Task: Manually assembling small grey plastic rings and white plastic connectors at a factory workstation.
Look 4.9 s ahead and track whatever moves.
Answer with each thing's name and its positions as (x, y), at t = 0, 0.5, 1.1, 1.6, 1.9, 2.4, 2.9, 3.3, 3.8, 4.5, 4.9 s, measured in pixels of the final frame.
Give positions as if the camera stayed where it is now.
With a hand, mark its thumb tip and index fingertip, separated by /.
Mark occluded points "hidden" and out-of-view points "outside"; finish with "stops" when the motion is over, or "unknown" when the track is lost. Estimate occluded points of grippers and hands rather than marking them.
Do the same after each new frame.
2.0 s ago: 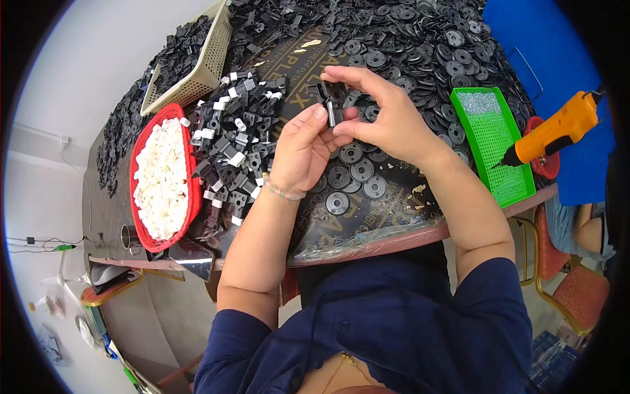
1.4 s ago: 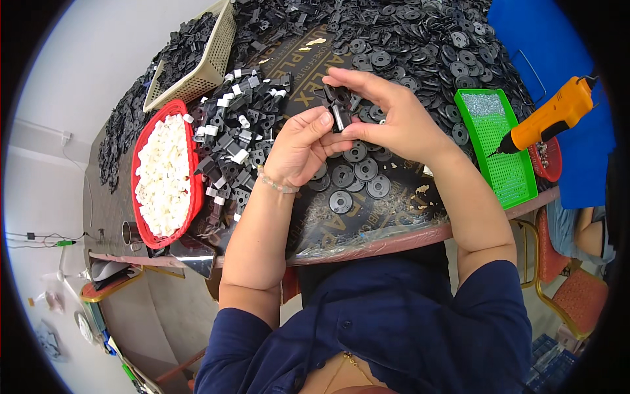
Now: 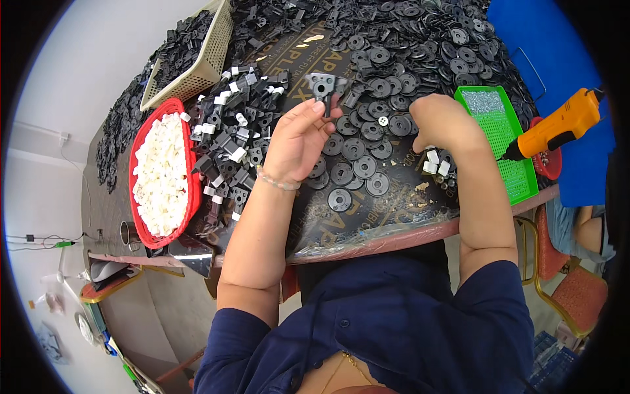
black plastic connector housing: (325, 90) (311, 100) (308, 98) (313, 101) (315, 99) (233, 97) hidden hidden hidden hidden hidden
small white plastic cap: hidden hidden (343, 106) (348, 101) (349, 104) (237, 117) hidden hidden hidden hidden hidden
black plastic housing half: hidden hidden hidden hidden hidden hidden hidden (347, 112) (314, 103) (317, 96) (319, 97)
black plastic housing half: hidden hidden hidden hidden hidden hidden hidden hidden hidden (340, 100) (353, 91)
left hand: (318, 105)/(328, 96) (313, 103)/(304, 79) (323, 106)/(297, 80) (331, 109)/(299, 89) (335, 108)/(309, 86) (281, 92)/(316, 89) (284, 96)/(295, 93) (329, 106)/(348, 106) (306, 102)/(312, 92) (315, 100)/(316, 85) (313, 101)/(316, 83)
right hand: (420, 140)/(421, 122) (419, 131)/(412, 123) (345, 110)/(341, 100) (345, 105)/(338, 93) (345, 115)/(337, 92) (230, 137)/(229, 85) (338, 82)/(331, 74) (361, 117)/(344, 88) (389, 77)/(386, 65) (367, 93)/(353, 66) (376, 100)/(353, 78)

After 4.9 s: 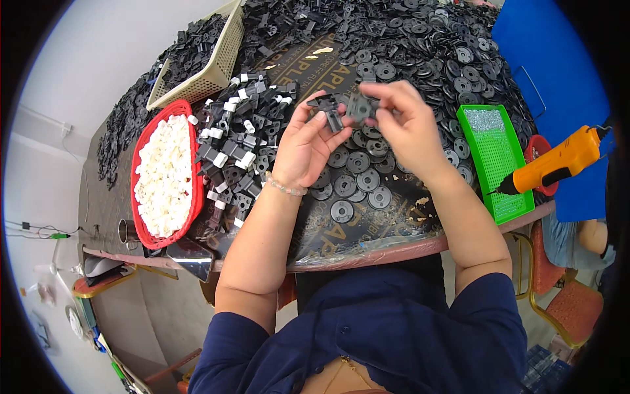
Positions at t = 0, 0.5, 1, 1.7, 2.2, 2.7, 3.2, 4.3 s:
black plastic housing half: (328, 109) (340, 117) (357, 120) (328, 98) (320, 107) (312, 109) (320, 111) (263, 89)
black plastic housing half: (361, 106) (360, 116) (364, 118) (332, 99) (321, 107) (312, 108) (320, 110) (266, 88)
small white plastic cap: hidden hidden hidden hidden hidden (424, 193) (387, 126) (265, 112)
left hand: (322, 113)/(325, 95) (333, 120)/(337, 106) (353, 136)/(360, 117) (329, 118)/(330, 111) (324, 117)/(313, 95) (317, 115)/(307, 102) (329, 117)/(316, 98) (290, 100)/(321, 94)
right hand: (383, 116)/(362, 94) (363, 130)/(362, 100) (365, 126)/(366, 103) (422, 181)/(427, 160) (422, 163)/(417, 153) (423, 184)/(422, 164) (392, 129)/(385, 116) (259, 128)/(263, 74)

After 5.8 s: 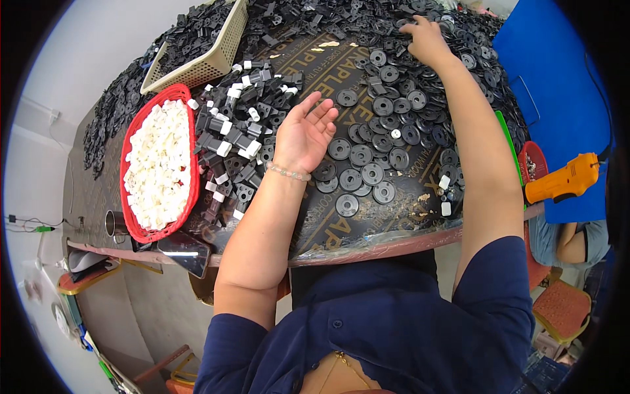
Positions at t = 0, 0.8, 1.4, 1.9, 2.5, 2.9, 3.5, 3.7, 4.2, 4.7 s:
black plastic housing half: hidden hidden hidden (335, 70) (348, 120) (359, 121) (360, 123) (357, 123) (361, 119) (362, 120)
left hand: (308, 99)/(319, 95) (316, 103)/(327, 98) (318, 110)/(330, 105) (329, 101)/(301, 77) (359, 129)/(352, 109) (361, 125)/(359, 98) (352, 118)/(364, 109) (352, 116)/(365, 105) (351, 116)/(359, 103) (351, 114)/(361, 101)
right hand: (412, 42)/(404, 27) (407, 26)/(406, 15) (312, 41)/(304, 33) (332, 67)/(327, 65) (412, 98)/(423, 65) (376, 141)/(382, 117) (371, 150)/(372, 93) (377, 149)/(375, 103) (371, 147)/(370, 96) (375, 147)/(374, 97)

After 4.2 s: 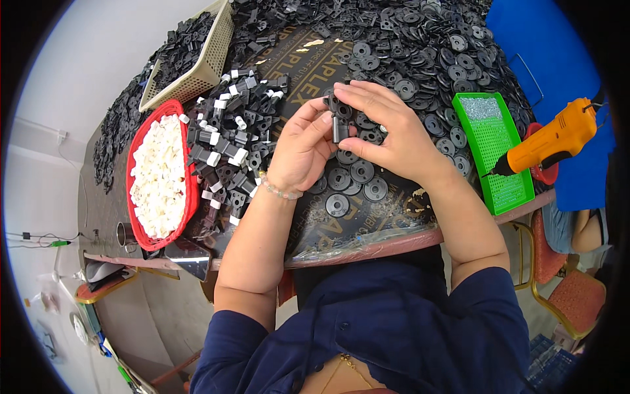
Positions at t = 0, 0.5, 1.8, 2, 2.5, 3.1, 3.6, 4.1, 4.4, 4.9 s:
black plastic housing half: (337, 116) (337, 117) (306, 91) (315, 95) (297, 96) (313, 105) (332, 100) hidden hidden hidden
black plastic housing half: (342, 116) (343, 117) (308, 92) (315, 94) (296, 96) (312, 105) (336, 99) hidden hidden hidden
small white plastic cap: hidden hidden hidden (435, 191) (333, 104) (344, 109) (347, 121) hidden hidden hidden
left hand: (327, 114)/(335, 100) (326, 112)/(337, 98) (312, 114)/(308, 104) (325, 113)/(310, 85) (310, 106)/(290, 86) (331, 113)/(301, 88) (319, 108)/(331, 88) (292, 102)/(319, 96) (287, 103)/(307, 99) (295, 103)/(306, 97)
right hand: (351, 143)/(341, 92) (354, 143)/(344, 92) (438, 198)/(440, 178) (438, 205)/(440, 190) (340, 102)/(335, 98) (341, 111)/(339, 103) (335, 139)/(330, 80) (190, 129)/(190, 82) (264, 43)/(263, 28) (344, 52)/(334, 44)

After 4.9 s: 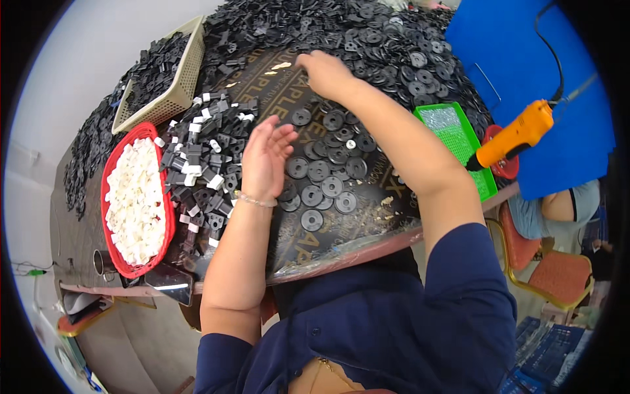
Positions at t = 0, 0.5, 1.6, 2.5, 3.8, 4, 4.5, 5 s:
black plastic housing half: hidden hidden hidden hidden hidden hidden (337, 97) (331, 120)
left hand: (267, 125)/(277, 119) (319, 232)/(332, 152) (273, 94)/(283, 87) (281, 124)/(296, 117) (301, 127)/(301, 112) (311, 137)/(293, 108) (304, 133)/(294, 113) (313, 131)/(312, 110)
right hand: (312, 73)/(303, 66) (404, 145)/(406, 130) (361, 45)/(359, 39) (316, 27)/(313, 21) (326, 128)/(307, 100) (352, 122)/(340, 108) (351, 101)/(342, 95) (334, 125)/(327, 104)

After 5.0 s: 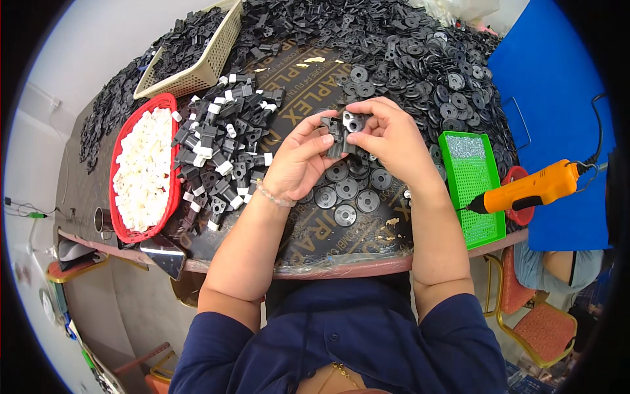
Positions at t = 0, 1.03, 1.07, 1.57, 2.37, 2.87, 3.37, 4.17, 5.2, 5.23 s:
black plastic housing half: (334, 136) (347, 131) (346, 131) (312, 110) (317, 120) (313, 123) (285, 108) hidden hidden hidden
black plastic housing half: (352, 128) (353, 129) (352, 129) (311, 109) (316, 120) (312, 123) (289, 107) hidden hidden hidden
small white plastic cap: hidden hidden hidden (412, 196) (344, 132) (341, 137) (284, 133) hidden hidden hidden
left hand: (331, 136)/(335, 114) (344, 146)/(344, 127) (345, 147)/(345, 130) (319, 127)/(316, 121) (324, 129)/(313, 105) (331, 135)/(309, 104) (304, 117)/(328, 113) (296, 123)/(306, 118) (294, 129)/(298, 120) (293, 127)/(294, 118)
right hand: (354, 134)/(351, 111) (356, 135)/(356, 122) (355, 135)/(356, 124) (410, 180)/(418, 167) (345, 133)/(342, 120) (341, 144)/(340, 127) (276, 143)/(283, 83) (346, 61)/(345, 57) (273, 59)/(278, 53) (276, 57)/(283, 54)

